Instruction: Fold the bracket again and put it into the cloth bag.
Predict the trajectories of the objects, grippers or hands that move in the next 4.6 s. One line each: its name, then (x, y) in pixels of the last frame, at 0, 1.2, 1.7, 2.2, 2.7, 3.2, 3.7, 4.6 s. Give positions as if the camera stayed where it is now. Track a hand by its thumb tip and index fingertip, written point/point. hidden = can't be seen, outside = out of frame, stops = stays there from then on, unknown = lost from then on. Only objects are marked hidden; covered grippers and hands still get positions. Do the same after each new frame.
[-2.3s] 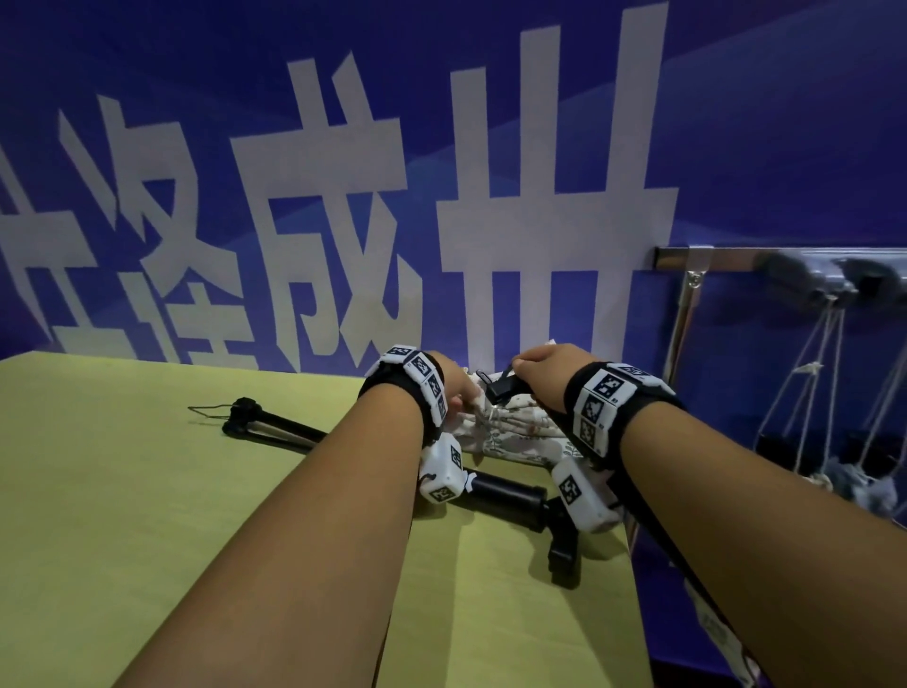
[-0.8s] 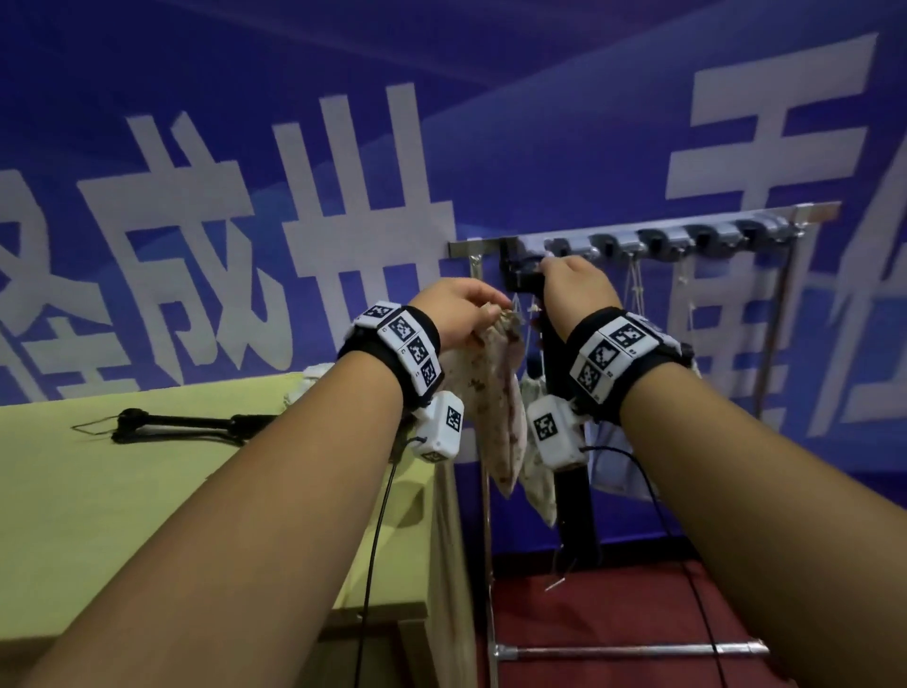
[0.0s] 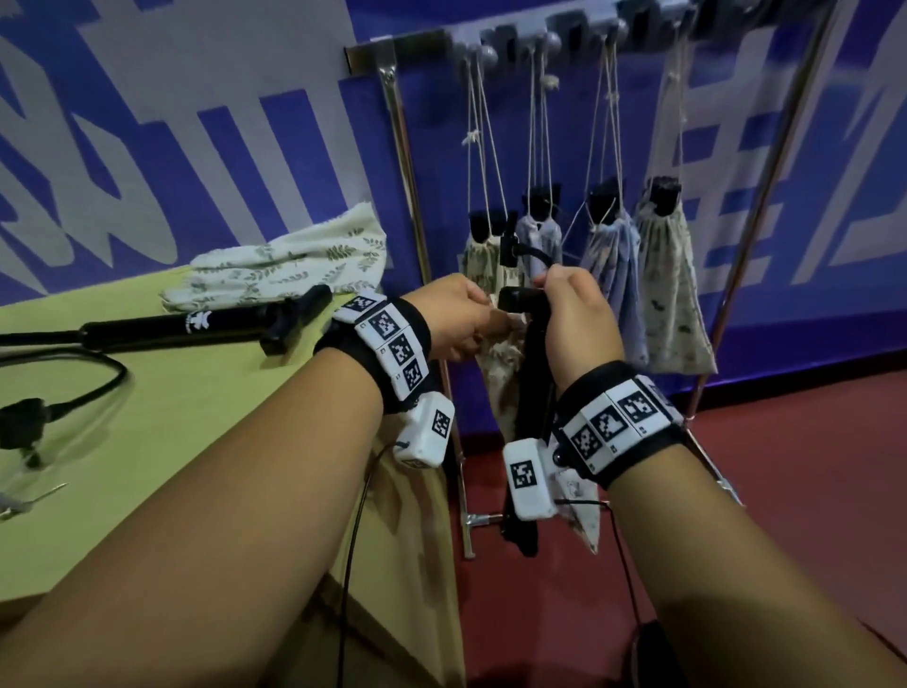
black folding pump-like bracket: (533, 404) (515, 401) (515, 403) (510, 413) (508, 429) (523, 435) (539, 436) (518, 478)
cream patterned drawstring bag: (500, 376) (465, 398) (464, 399) (465, 403) (467, 398) (464, 392) (458, 374) (475, 371)
left hand: (526, 328)/(496, 322) (466, 325)/(446, 337) (462, 329)/(435, 332) (450, 323)/(438, 339) (448, 312)/(456, 317) (425, 305)/(433, 310) (432, 290)/(429, 303) (481, 325)/(484, 328)
right hand: (553, 274)/(531, 285) (521, 269)/(513, 295) (520, 273)/(516, 302) (503, 282)/(501, 308) (505, 291)/(508, 322) (505, 313)/(509, 337) (489, 327)/(498, 351) (473, 356)/(463, 369)

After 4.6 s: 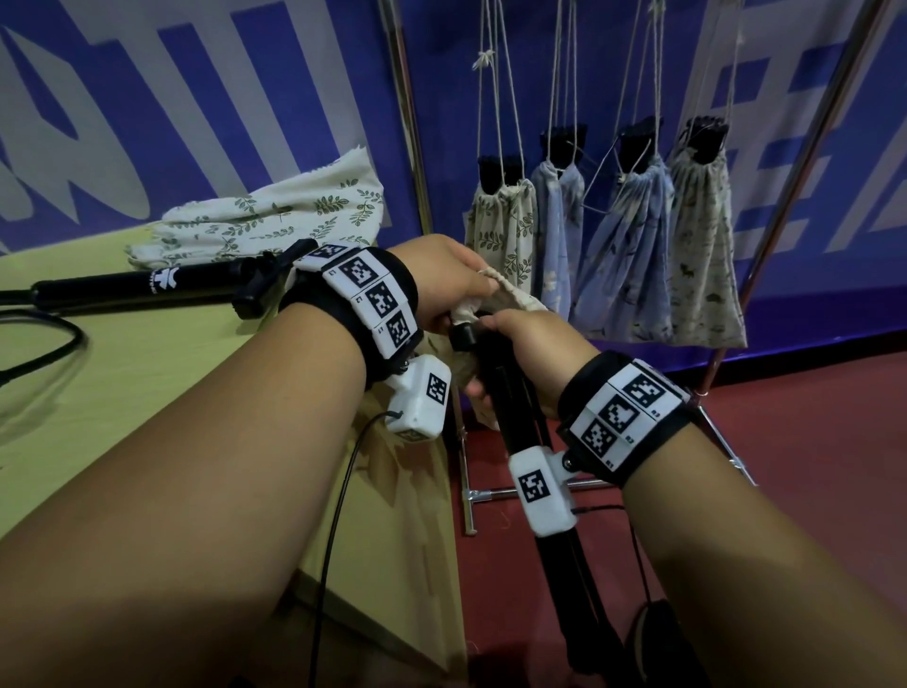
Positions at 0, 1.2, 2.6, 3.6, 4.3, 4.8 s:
black folding pump-like bracket: (533, 461) (511, 392) (511, 327) (478, 273) (492, 289) (491, 315)
cream patterned drawstring bag: (485, 340) (448, 315) (479, 373) (494, 416) (491, 423) (511, 404)
left hand: (493, 288)/(496, 292) (446, 244)/(440, 236) (493, 296)/(486, 305) (507, 265)/(491, 259) (514, 283)/(502, 272) (492, 329)/(467, 322)
right hand: (483, 323)/(471, 338) (471, 332)/(492, 296) (502, 306)/(482, 315) (521, 306)/(510, 308) (513, 318)/(515, 351) (521, 283)/(515, 306)

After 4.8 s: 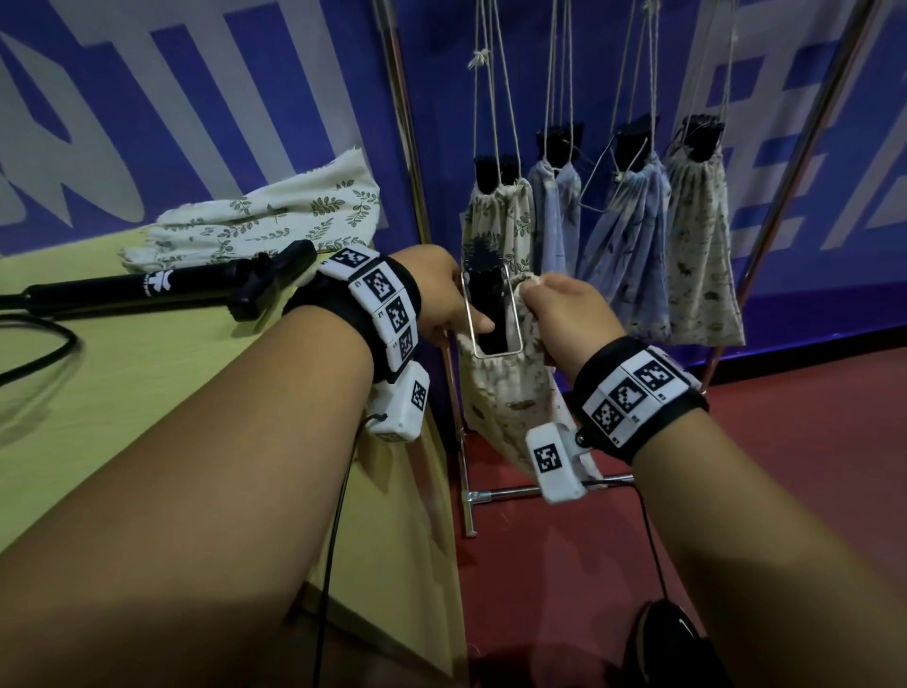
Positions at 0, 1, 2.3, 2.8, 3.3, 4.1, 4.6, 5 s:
black folding pump-like bracket: (489, 315) (478, 316) (450, 328) (454, 327) (470, 317) (480, 314) (482, 283) (473, 289)
cream patterned drawstring bag: (510, 404) (497, 398) (491, 405) (497, 398) (506, 409) (513, 395) (494, 367) (496, 371)
left hand: (490, 329)/(465, 322) (459, 263)/(445, 272) (482, 309)/(446, 306) unknown
right hand: (518, 283)/(513, 305) (518, 289)/(526, 317) (477, 331)/(494, 345) (512, 300)/(538, 322) (539, 286)/(542, 304) (538, 270)/(553, 296) (556, 272)/(561, 296) (549, 266)/(558, 295)

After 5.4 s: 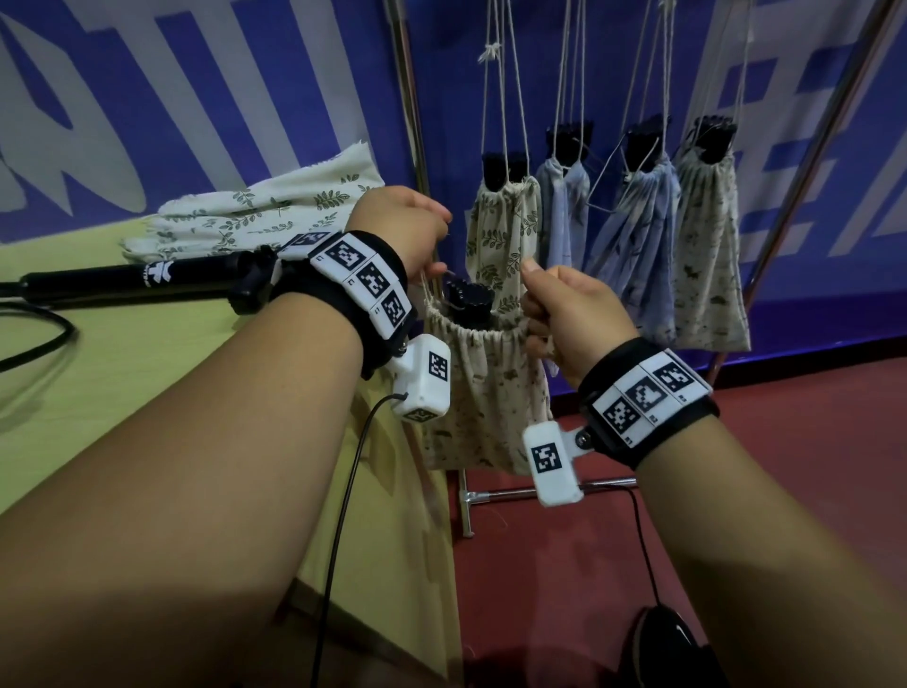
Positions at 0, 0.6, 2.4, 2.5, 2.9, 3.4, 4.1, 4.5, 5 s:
black folding pump-like bracket: (469, 305) (490, 313) (492, 349) (494, 347) (501, 340) (510, 404) (503, 418) (505, 423) (509, 428)
cream patterned drawstring bag: (489, 393) (483, 389) (498, 426) (498, 425) (500, 410) (519, 467) (508, 483) (553, 483) (539, 505)
left hand: (437, 232)/(452, 221) (404, 215)/(433, 216) unknown
right hand: (522, 258)/(543, 297) (537, 312)/(543, 338) (570, 261)/(578, 294) (566, 259)/(574, 291) (552, 262)/(585, 273) (540, 255)/(573, 264) (527, 236)/(517, 257) (525, 243)/(532, 253) (545, 218)/(549, 231)

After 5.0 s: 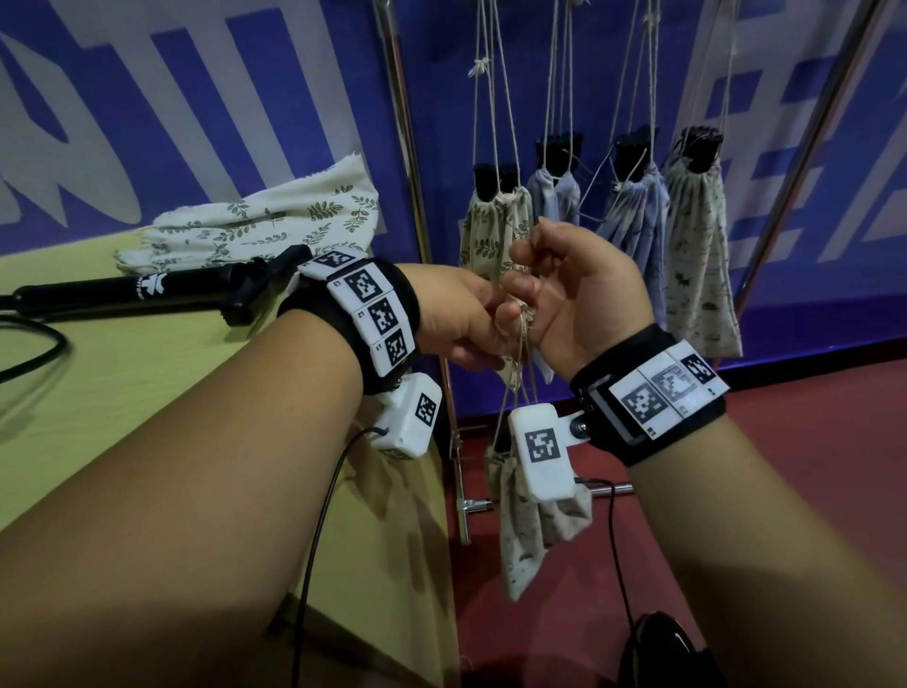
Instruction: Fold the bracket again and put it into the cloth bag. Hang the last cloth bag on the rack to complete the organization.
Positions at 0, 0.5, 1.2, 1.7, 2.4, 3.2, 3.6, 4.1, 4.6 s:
black folding pump-like bracket: (502, 437) (499, 422) (577, 388) (832, 291) (822, 161) (759, 140) stops
cream patterned drawstring bag: (533, 514) (506, 474) (577, 490) (889, 436) (858, 259) (780, 238) (763, 216) stops
left hand: (502, 361)/(513, 332) (502, 327)/(503, 330) (598, 254)/(570, 284) outside outside outside outside (576, 53)/(614, 36) (96, 120)/(110, 124)
right hand: (534, 228)/(538, 242) (535, 258)/(537, 264) (615, 253)/(616, 278) outside outside outside outside (611, 48)/(594, 66) (205, 145)/(207, 161)

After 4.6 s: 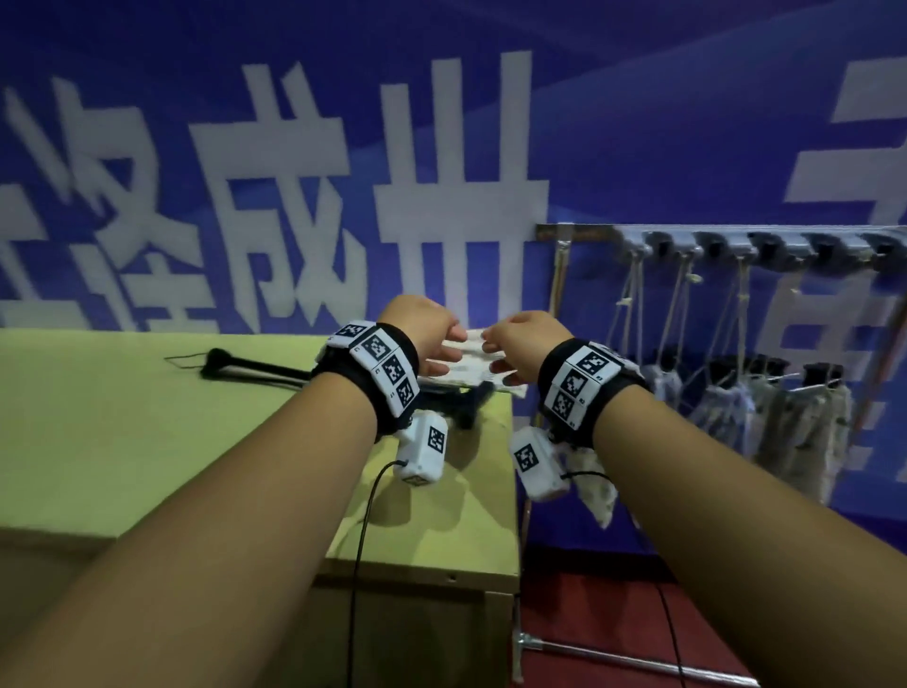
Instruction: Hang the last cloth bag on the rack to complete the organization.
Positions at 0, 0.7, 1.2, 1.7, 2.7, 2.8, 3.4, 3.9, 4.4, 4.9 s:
black pump-like bracket with white logo: (319, 380) (347, 382) (355, 371) (367, 307) (438, 267) (454, 279) (600, 311) (643, 345) (632, 404) (623, 449)
left hand: (453, 318)/(455, 320) (264, 392)/(276, 399) (269, 396)/(272, 417) (307, 353)/(301, 361) (414, 269)/(413, 276) (434, 285)/(433, 292) (592, 377)/(597, 367) (607, 373)/(613, 376) (607, 428)/(608, 426) (605, 364)/(596, 331)
right hand: (489, 333)/(485, 340) (363, 395)/(387, 374) (377, 391)/(396, 386) (371, 342)/(404, 351) (447, 320)/(444, 324) (463, 330)/(459, 335) (604, 351)/(601, 363) (635, 360)/(636, 359) (645, 444)/(645, 438) (634, 487)/(629, 480)

